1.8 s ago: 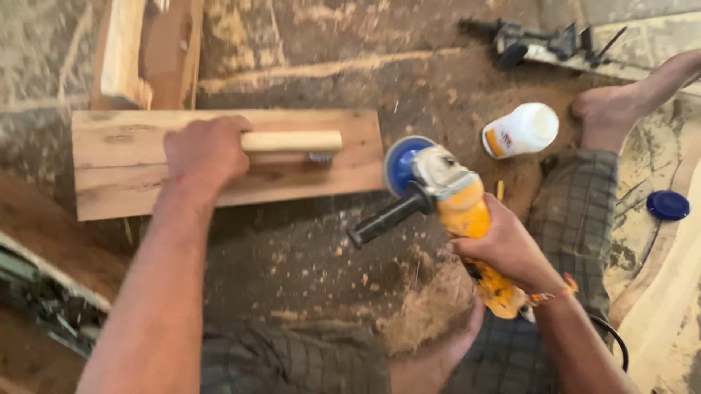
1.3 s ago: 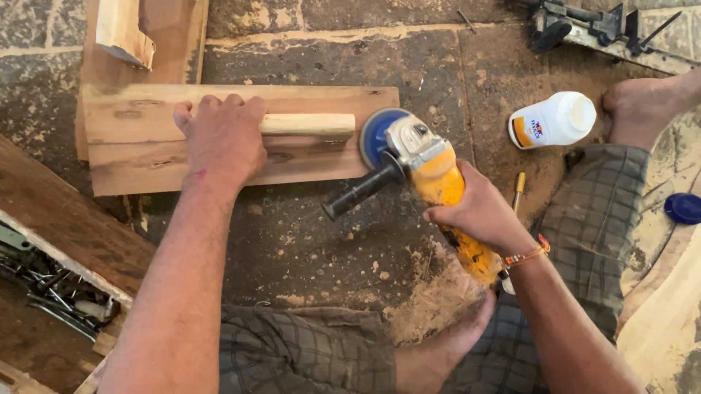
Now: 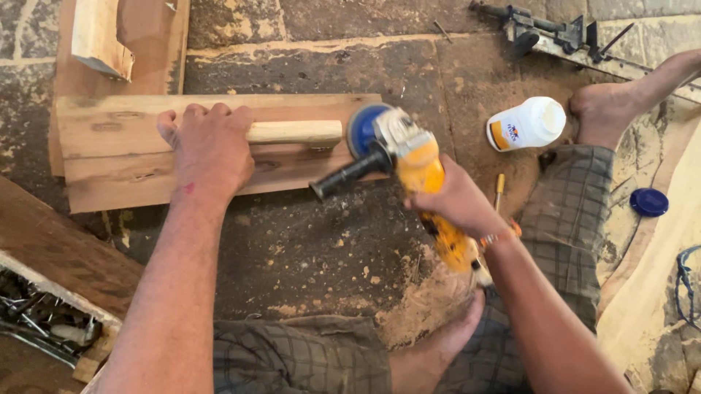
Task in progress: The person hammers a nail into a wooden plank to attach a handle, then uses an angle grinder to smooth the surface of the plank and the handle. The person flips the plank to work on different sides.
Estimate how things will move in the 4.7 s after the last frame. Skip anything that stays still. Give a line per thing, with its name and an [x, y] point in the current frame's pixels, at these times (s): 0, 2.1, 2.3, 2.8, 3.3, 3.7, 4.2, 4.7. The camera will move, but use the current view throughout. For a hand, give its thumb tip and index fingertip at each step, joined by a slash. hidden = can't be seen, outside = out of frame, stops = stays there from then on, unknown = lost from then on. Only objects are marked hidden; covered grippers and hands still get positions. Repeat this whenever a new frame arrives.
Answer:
yellow angle grinder: [421, 172] [559, 265] [566, 276] [522, 278] [512, 269] [462, 255] [383, 271] [434, 226]
light wooden plank with handle: [226, 149] hidden [393, 153] [329, 225] [222, 199] [321, 168] [318, 166] [316, 170]
right hand: [411, 200]/[416, 171] [563, 299]/[530, 254] [581, 316]/[537, 264] [537, 308]/[500, 269] [523, 298]/[482, 257] [450, 290]/[448, 241] [374, 310]/[381, 248] [417, 258]/[426, 221]

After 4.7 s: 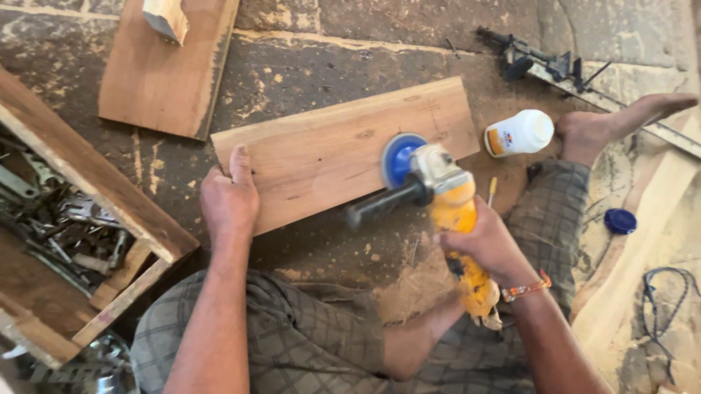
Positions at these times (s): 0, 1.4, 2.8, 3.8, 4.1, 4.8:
yellow angle grinder: [453, 211] [469, 137] [389, 164] [450, 179] [407, 199] [454, 189]
light wooden plank with handle: [348, 151] [335, 155] [345, 148] [343, 150] [341, 152] [334, 145]
left hand: [241, 148]/[233, 176] [232, 148]/[229, 174] [223, 147]/[237, 169] [222, 145]/[233, 166] [222, 144]/[236, 163] [214, 146]/[224, 161]
right hand: [436, 238]/[445, 207] [450, 155]/[453, 140] [382, 201]/[393, 162] [433, 206]/[441, 182] [402, 231]/[420, 197] [441, 216]/[459, 191]

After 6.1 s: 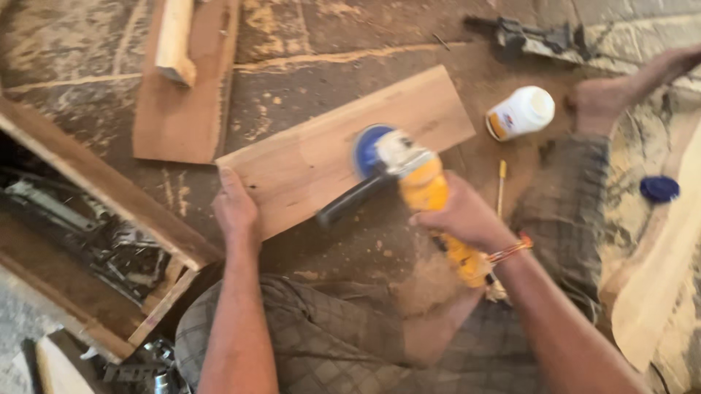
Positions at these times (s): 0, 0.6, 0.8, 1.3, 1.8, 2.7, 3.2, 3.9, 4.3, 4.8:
yellow angle grinder: [424, 192] [458, 129] [516, 159] [525, 227] [549, 240] [397, 200] [478, 126] [394, 167] [468, 141] [487, 140]
light wooden plank with handle: [348, 151] [339, 151] [340, 143] [335, 134] [362, 140] [327, 185] [331, 180] [331, 178] [325, 175] [332, 174]
left hand: [223, 166]/[245, 182] [225, 164]/[248, 186] [232, 178]/[240, 195] [347, 170]/[332, 141] [309, 63]/[237, 39] [224, 186]/[218, 221] [227, 182]/[226, 207] stops
right hand: [416, 218]/[423, 185] [437, 158]/[442, 137] [500, 168]/[500, 152] [524, 237]/[505, 218] [561, 258]/[526, 231] [398, 233]/[410, 186] [455, 150]/[463, 135] [391, 198]/[410, 164] [448, 167]/[456, 150] [466, 164]/[472, 150]

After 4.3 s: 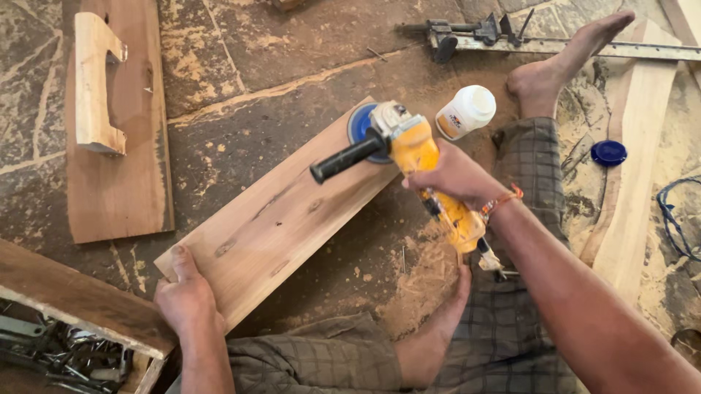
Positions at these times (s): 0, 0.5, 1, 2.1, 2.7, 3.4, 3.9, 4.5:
yellow angle grinder: [416, 155] [434, 150] [430, 188] [413, 208] [369, 263] [380, 252] [416, 200] [486, 226]
light wooden plank with handle: [285, 213] [292, 211] [284, 209] [289, 203] [294, 201] [298, 197] [296, 198] [281, 183]
left hand: [176, 246]/[185, 265] [177, 244]/[182, 267] [175, 245]/[189, 258] [169, 242]/[180, 256] [174, 239]/[188, 253] [174, 235]/[186, 254] [178, 233]/[189, 252] [174, 249]/[194, 264]
right hand: [403, 185]/[407, 165] [420, 178]/[423, 161] [419, 213]/[427, 189] [405, 238]/[424, 208] [373, 297]/[382, 251] [381, 287]/[386, 237] [408, 233]/[415, 199] [471, 255]/[467, 225]

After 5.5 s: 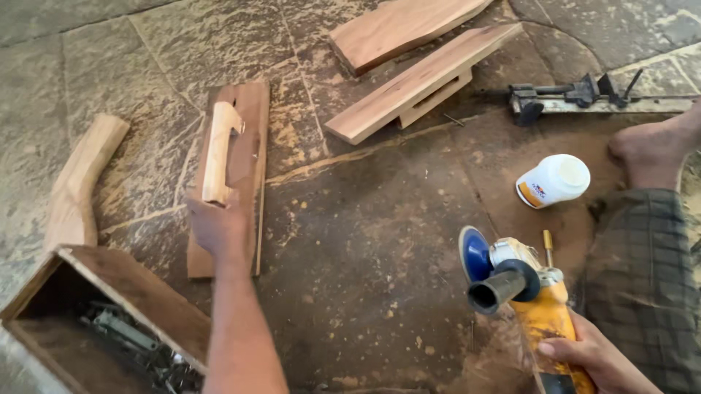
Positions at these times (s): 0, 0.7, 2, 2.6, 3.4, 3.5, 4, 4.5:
yellow angle grinder: [540, 312] [602, 341] [516, 306] [418, 310] [387, 320] [397, 318] [423, 314] [459, 299]
darker wooden plank with handle: [231, 175] [373, 257] [377, 221] [379, 226] [388, 223] stops
left hand: [238, 191]/[181, 191] [350, 280]/[344, 274] [338, 229]/[330, 212] [297, 253]/[281, 229] [307, 251]/[298, 229] stops
right hand: [534, 339]/[526, 313] [608, 367]/[568, 336] [508, 345]/[504, 299] [416, 343]/[422, 296] [386, 355]/[391, 301] [394, 353]/[401, 300] [420, 349]/[427, 303] [447, 327]/[456, 290]

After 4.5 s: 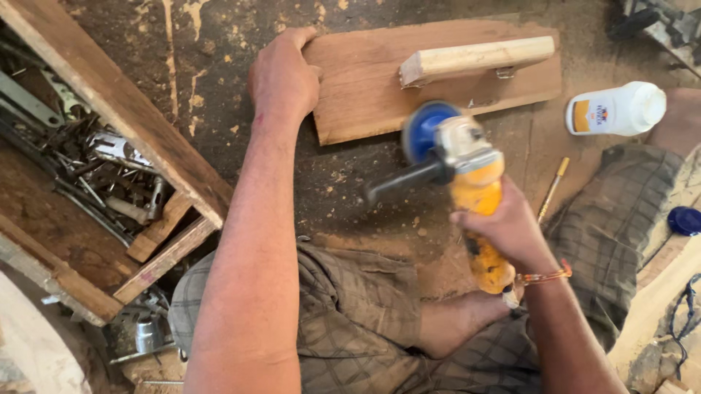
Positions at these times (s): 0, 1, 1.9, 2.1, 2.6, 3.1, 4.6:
yellow angle grinder: [476, 192] [476, 172] [460, 189] [469, 187] [465, 188] [472, 188] [556, 194]
darker wooden plank with handle: [433, 80] [429, 80] [461, 67] [457, 64] [453, 66] [459, 70] [417, 74]
left hand: [318, 72]/[308, 30] [307, 57]/[303, 33] [428, 47]/[422, 30] [470, 45]/[473, 43] [462, 32]/[456, 39] [462, 34]/[456, 43] [427, 54]/[443, 36]
right hand: [453, 215]/[471, 183] [459, 201]/[473, 160] [452, 220]/[471, 179] [458, 219]/[478, 180] [457, 221]/[476, 176] [461, 220]/[482, 167] [536, 213]/[538, 190]

